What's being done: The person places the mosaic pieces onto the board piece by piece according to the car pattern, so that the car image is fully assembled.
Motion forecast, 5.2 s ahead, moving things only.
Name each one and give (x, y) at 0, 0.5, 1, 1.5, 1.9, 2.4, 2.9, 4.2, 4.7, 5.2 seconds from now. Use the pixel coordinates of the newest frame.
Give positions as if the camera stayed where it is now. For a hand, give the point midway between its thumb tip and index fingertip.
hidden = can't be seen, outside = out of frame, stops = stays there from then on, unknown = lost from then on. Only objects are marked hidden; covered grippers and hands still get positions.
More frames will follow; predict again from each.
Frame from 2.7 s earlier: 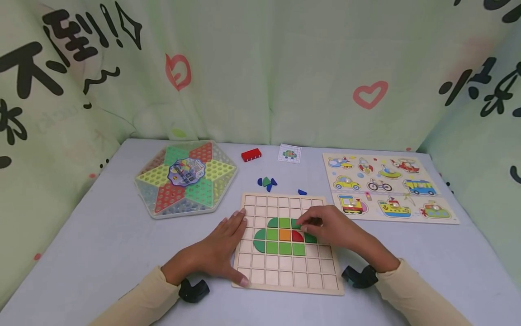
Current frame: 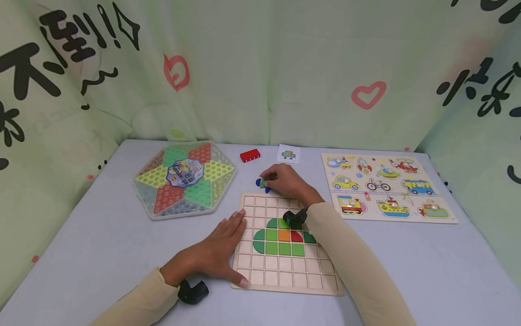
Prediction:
green quarter-circle mosaic piece: (263, 183) (266, 184) (272, 181) (286, 175) (296, 179) (295, 202) (300, 217) (309, 249) stops
right hand: (270, 180) (272, 183) (278, 179) (292, 173) (303, 177) (301, 199) (306, 214) (315, 243) (314, 245) (317, 216)

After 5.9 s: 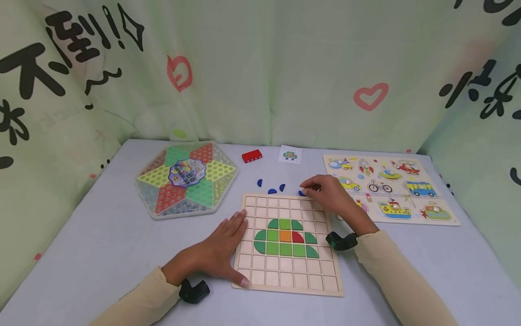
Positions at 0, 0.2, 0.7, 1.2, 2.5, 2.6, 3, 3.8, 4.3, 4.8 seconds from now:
blue semicircle mosaic piece: (302, 193) (302, 193) (301, 192) (302, 190) (298, 212) (298, 215) (297, 231) (300, 262) (299, 270) (298, 268)
right hand: (309, 189) (308, 185) (304, 188) (306, 188) (305, 211) (304, 214) (303, 231) (303, 260) (301, 267) (301, 260)

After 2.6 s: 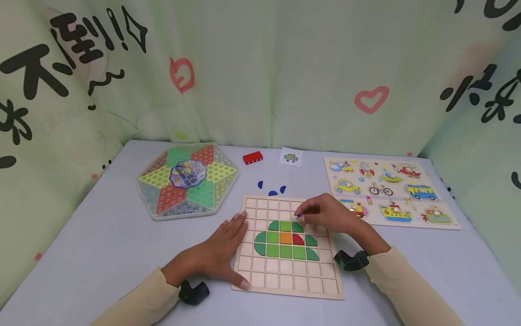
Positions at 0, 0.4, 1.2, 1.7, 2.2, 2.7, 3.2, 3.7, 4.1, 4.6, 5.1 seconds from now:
blue semicircle mosaic piece: (298, 216) (298, 233) (300, 264) (299, 272) stops
right hand: (305, 216) (304, 233) (303, 262) (301, 269) (301, 262) (305, 230) (303, 199) (302, 185) (293, 183) (287, 185) (287, 189)

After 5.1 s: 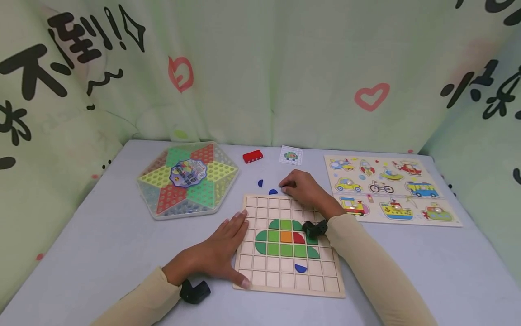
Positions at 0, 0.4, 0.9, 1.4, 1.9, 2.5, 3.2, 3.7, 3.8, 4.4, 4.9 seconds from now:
blue semicircle mosaic piece: (283, 189) (286, 190) (293, 189) (302, 192) (303, 213) (302, 240) (301, 259) stops
right hand: (288, 187) (291, 189) (299, 187) (308, 191) (308, 211) (307, 239) (305, 259) (302, 260) (302, 261) (301, 258) (298, 254)

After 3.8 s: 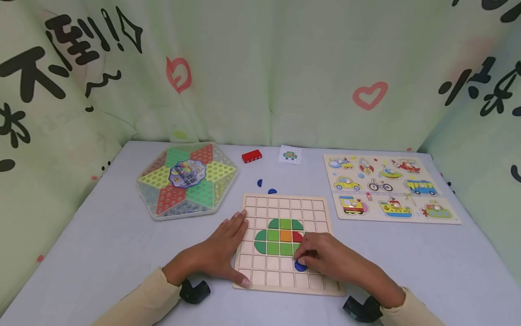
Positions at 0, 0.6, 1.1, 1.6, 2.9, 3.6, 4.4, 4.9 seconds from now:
blue semicircle mosaic piece: (272, 191) (272, 191) (272, 191) (272, 191) (270, 191) (274, 186) (283, 183) (284, 187)
right hand: (302, 260) (300, 257) (298, 253) (290, 219) (275, 187) (279, 186) (283, 185) (285, 189)

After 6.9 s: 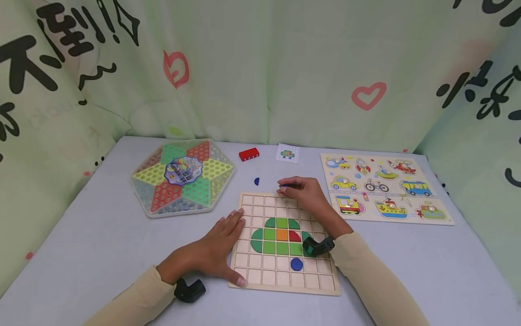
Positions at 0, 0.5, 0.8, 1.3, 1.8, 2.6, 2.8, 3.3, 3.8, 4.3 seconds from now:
blue semicircle mosaic piece: (284, 186) (288, 183) (288, 188) (284, 200) (278, 221) (269, 258) (267, 261) stops
right hand: (287, 186) (289, 185) (289, 188) (288, 200) (283, 221) (275, 255) (273, 260) (272, 259) (273, 254) (273, 226)

